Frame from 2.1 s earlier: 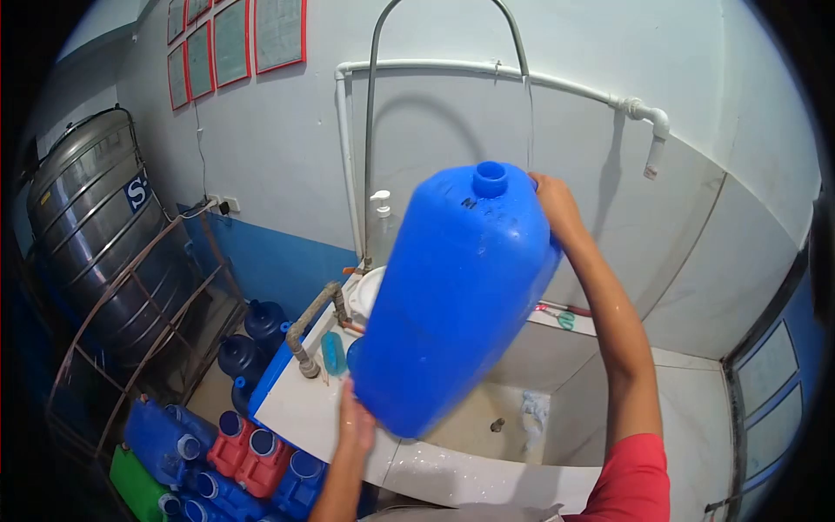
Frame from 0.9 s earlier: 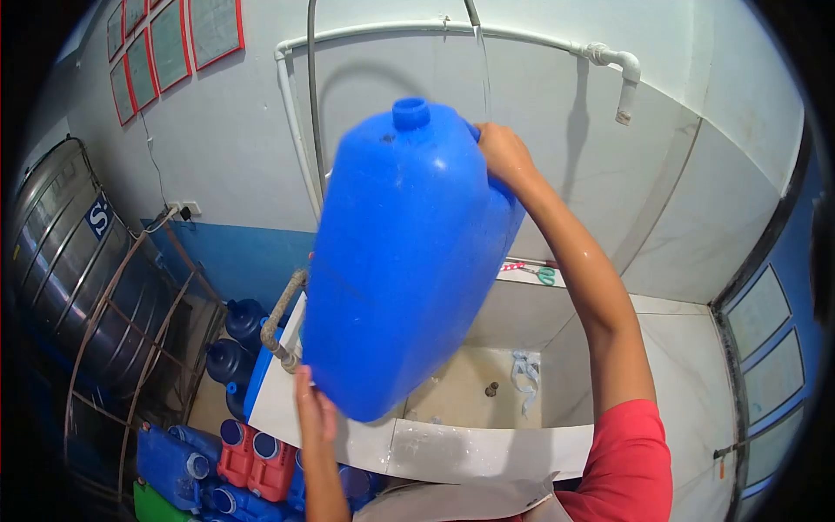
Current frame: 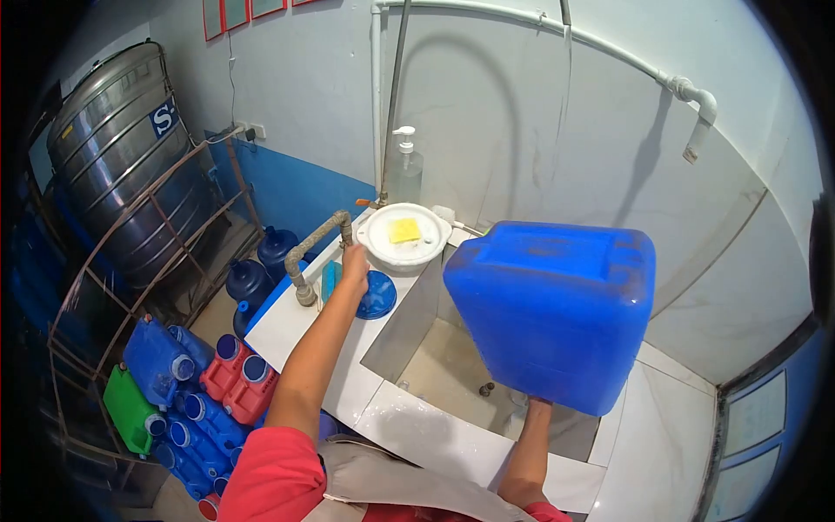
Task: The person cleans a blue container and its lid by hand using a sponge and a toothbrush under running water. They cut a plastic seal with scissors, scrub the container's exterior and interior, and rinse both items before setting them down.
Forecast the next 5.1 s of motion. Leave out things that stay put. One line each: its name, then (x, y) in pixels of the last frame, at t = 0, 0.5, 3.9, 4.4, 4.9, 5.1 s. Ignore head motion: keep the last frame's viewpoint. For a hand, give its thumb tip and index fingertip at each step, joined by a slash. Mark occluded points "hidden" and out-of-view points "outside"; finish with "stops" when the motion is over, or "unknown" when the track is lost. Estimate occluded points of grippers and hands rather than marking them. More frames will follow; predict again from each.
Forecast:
large blue water container: (555, 311) (595, 326) hidden hidden hidden (601, 327)
left hand: (365, 238)/(367, 235) (348, 228)/(351, 229) (358, 234)/(351, 231) (394, 220)/(405, 212) (486, 294)/(485, 278) (449, 305)/(438, 282)

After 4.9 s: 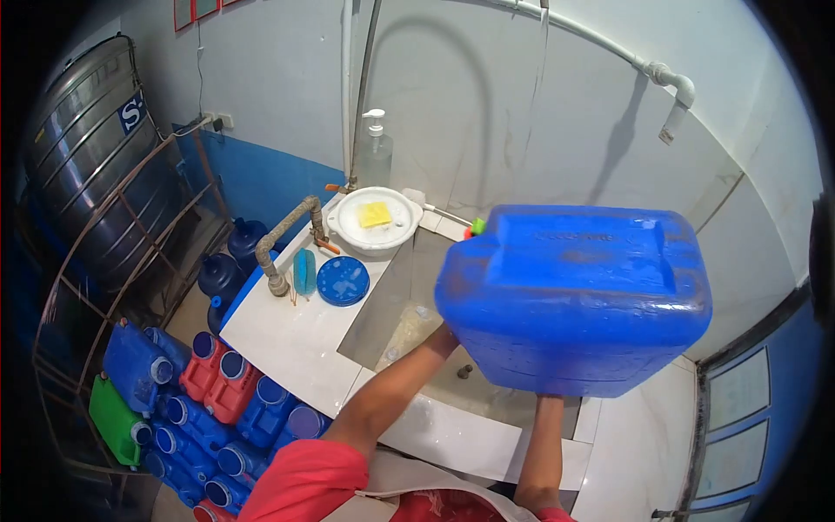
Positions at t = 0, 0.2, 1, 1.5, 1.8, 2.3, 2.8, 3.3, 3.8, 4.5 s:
large blue water container: hidden (577, 305) (506, 385) stops
large round blue lid: (343, 281) (343, 281) (352, 276) (412, 258) (464, 275) (474, 279) (472, 277) (456, 274) (490, 270) (482, 278)
left hand: (461, 275)/(459, 259) (423, 288)/(411, 265) (367, 294)/(348, 251) (397, 240)/(414, 247) (452, 256)/(457, 263) (488, 253)/(490, 258) (489, 246)/(485, 258) (456, 215)/(459, 251) (484, 279)/(481, 273) (488, 259)/(484, 262)

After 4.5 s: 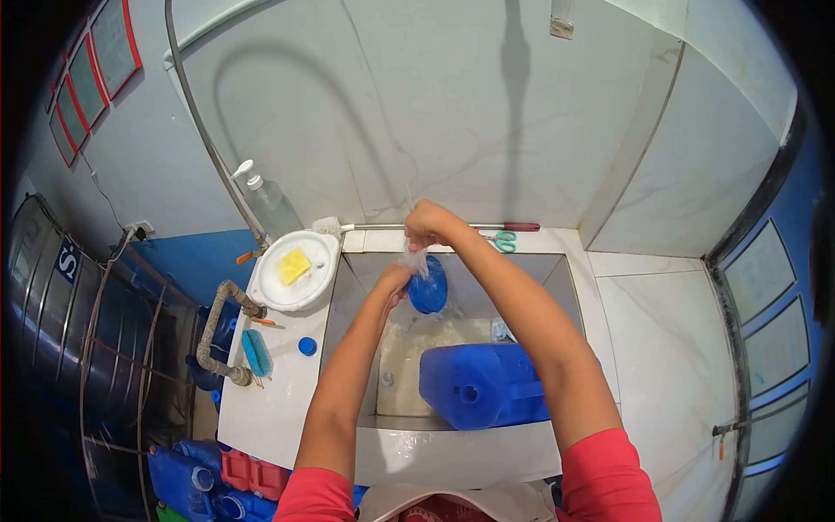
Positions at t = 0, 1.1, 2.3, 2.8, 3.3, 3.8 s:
large blue water container: (492, 385) (492, 385) (492, 385) (516, 384) (516, 382) (523, 384)
large round blue lid: (427, 284) (418, 261) (534, 285) (611, 332) (618, 356) (619, 369)
small blue cap: (307, 346) (307, 346) (430, 277) (448, 373) hidden hidden
left hand: (422, 264)/(420, 267) (345, 316)/(340, 301) (430, 271)/(433, 269) (462, 368)/(464, 360) (479, 400)/(465, 387) (494, 415)/(488, 394)
right hand: (407, 227)/(407, 232) (434, 290)/(422, 282) (557, 266)/(551, 262) (633, 326)/(620, 322) (640, 351)/(626, 345) (644, 361)/(632, 356)

